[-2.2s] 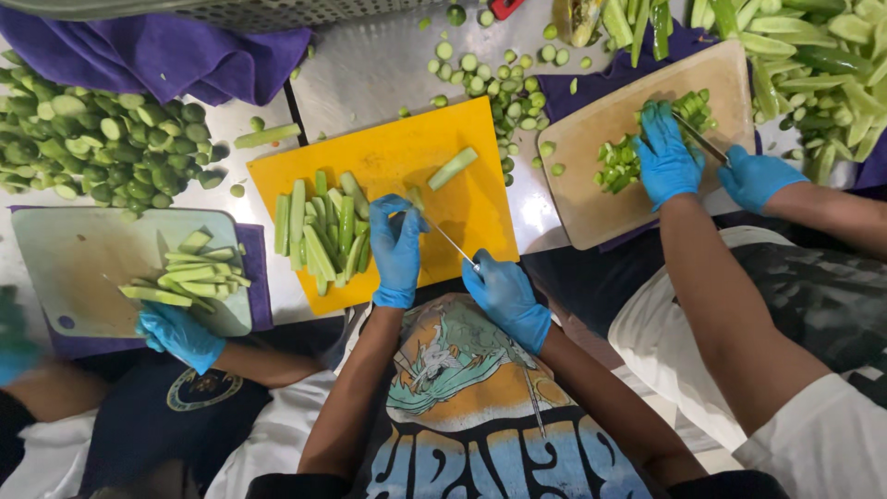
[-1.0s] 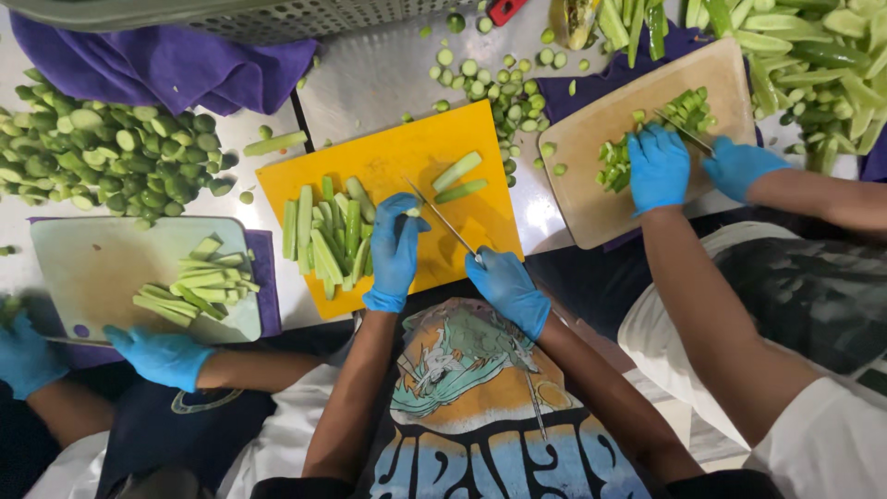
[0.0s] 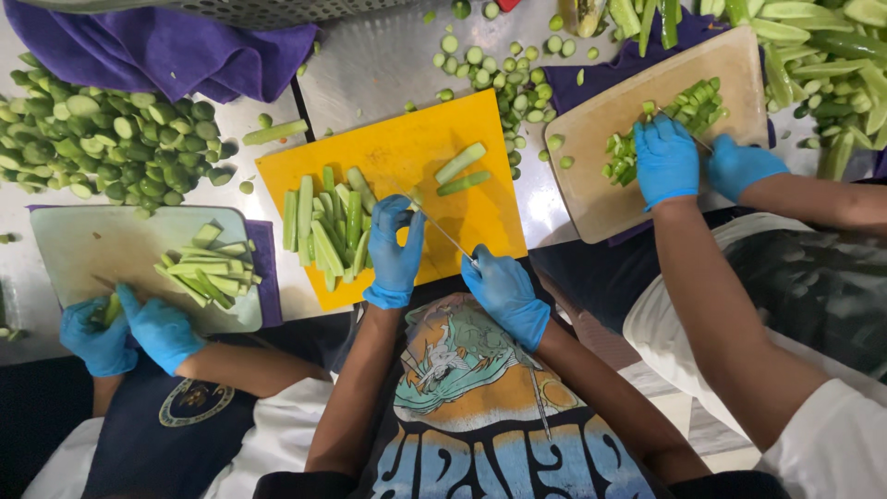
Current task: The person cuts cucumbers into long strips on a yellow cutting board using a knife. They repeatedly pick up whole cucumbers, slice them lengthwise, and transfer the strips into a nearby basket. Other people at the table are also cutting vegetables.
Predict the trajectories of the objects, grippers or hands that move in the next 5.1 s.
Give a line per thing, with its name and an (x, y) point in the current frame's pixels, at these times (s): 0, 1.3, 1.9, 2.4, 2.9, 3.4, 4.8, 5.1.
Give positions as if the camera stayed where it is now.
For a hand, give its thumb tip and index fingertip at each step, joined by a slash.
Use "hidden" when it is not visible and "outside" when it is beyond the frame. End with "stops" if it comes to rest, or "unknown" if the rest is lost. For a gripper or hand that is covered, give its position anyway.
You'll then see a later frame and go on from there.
kitchen knife with red handle: (450, 238) (453, 238) (450, 235) (449, 223) (473, 210) (473, 219) hidden outside
small green cucumber: (414, 205) (410, 205) (412, 206) (403, 206) (255, 184) hidden hidden hidden
left hand: (420, 216)/(407, 203) (413, 215)/(403, 204) (416, 216)/(406, 207) (404, 214)/(396, 206) (248, 200)/(223, 186) outside (445, 182)/(437, 156) (437, 181)/(432, 151)
right hand: (466, 261)/(477, 259) (466, 259)/(475, 260) (471, 258)/(481, 256) (465, 248)/(476, 257) (490, 243)/(503, 257) (477, 246)/(486, 253) outside outside

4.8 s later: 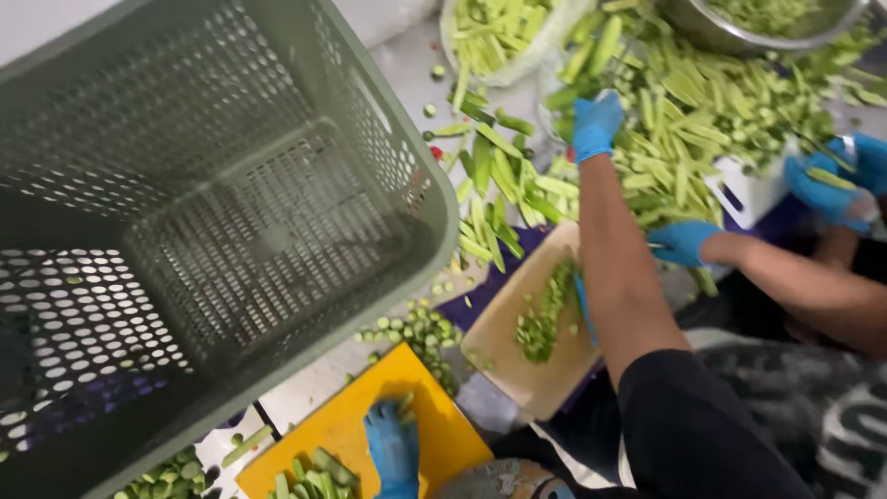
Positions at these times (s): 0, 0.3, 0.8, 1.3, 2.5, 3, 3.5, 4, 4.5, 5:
kitchen knife with red handle: hidden (603, 54) (595, 244) (498, 344) (421, 359) (446, 399) (448, 410) stops
small green cucumber: hidden hidden (499, 266) (464, 397) (416, 415) (407, 422) stops
left hand: (410, 415)/(395, 399) (404, 416)/(389, 395) (397, 408)/(392, 383) (403, 396)/(399, 382) (418, 421)/(407, 402) (418, 421)/(403, 402) (416, 422)/(403, 404) (419, 420)/(395, 398) (412, 430)/(396, 414) (411, 433)/(396, 417)
right hand: (575, 78)/(596, 81) (566, 77)/(596, 67) (525, 271)/(536, 272) (472, 393)/(487, 382) (411, 389)/(411, 371) (465, 427)/(481, 431) (469, 435)/(486, 436) (474, 424)/(487, 424) (471, 439)/(483, 438) (469, 432)/(482, 431)

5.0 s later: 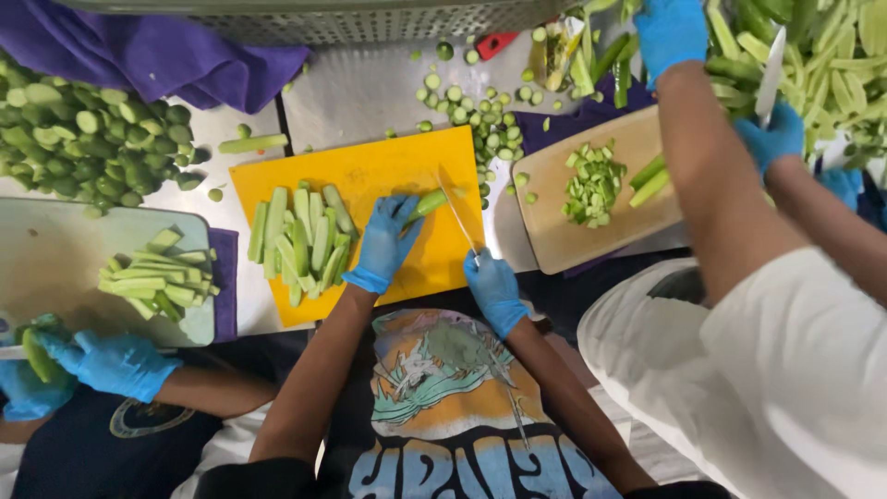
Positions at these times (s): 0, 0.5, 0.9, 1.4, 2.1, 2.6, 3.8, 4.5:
kitchen knife with red handle: (462, 225) (457, 225) (440, 240) (439, 242) (434, 248) (442, 245) (431, 262) (436, 254)
small green cucumber: (425, 205) (414, 225) (413, 218) (407, 214) (406, 222) (405, 223) (397, 220) (397, 225)
left hand: (422, 216)/(417, 192) (415, 233)/(415, 206) (416, 229)/(413, 200) (410, 221)/(403, 205) (412, 230)/(396, 219) (409, 230)/(407, 215) (404, 236)/(393, 229) (397, 237)/(395, 233)
right hand: (468, 248)/(478, 253) (469, 261)/(475, 266) (456, 267)/(467, 270) (452, 266)/(467, 269) (452, 272)/(465, 277) (462, 277)/(470, 283) (450, 286)/(463, 293) (455, 290)/(463, 295)

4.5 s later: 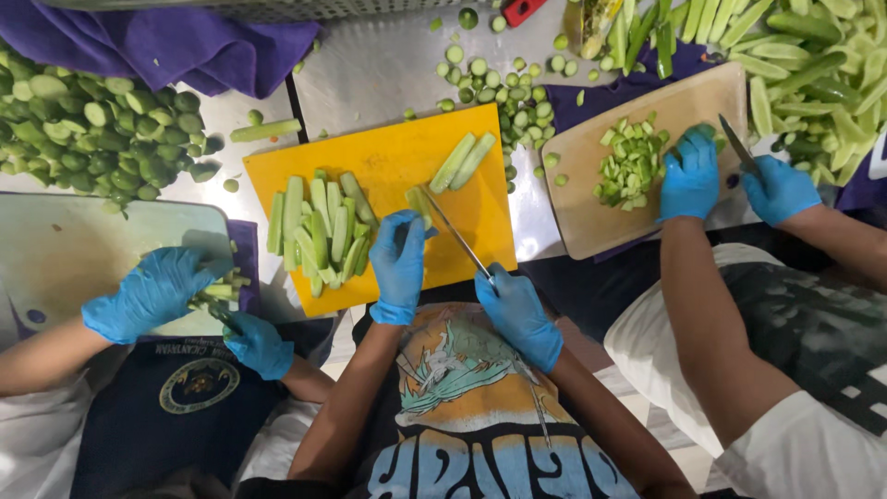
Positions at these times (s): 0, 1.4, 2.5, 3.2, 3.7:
kitchen knife with red handle: (459, 238) (451, 223) (439, 241) (460, 224) (576, 167)
small green cucumber: (419, 211) (406, 209) (409, 213) (375, 224) (496, 184)
left hand: (419, 224)/(417, 219) (406, 223)/(409, 205) (412, 230)/(404, 215) (362, 228)/(361, 218) (458, 202)/(445, 168)
right hand: (479, 276)/(488, 281) (467, 255)/(480, 264) (457, 267)/(473, 269) (464, 267)/(469, 273) (527, 186)/(524, 189)

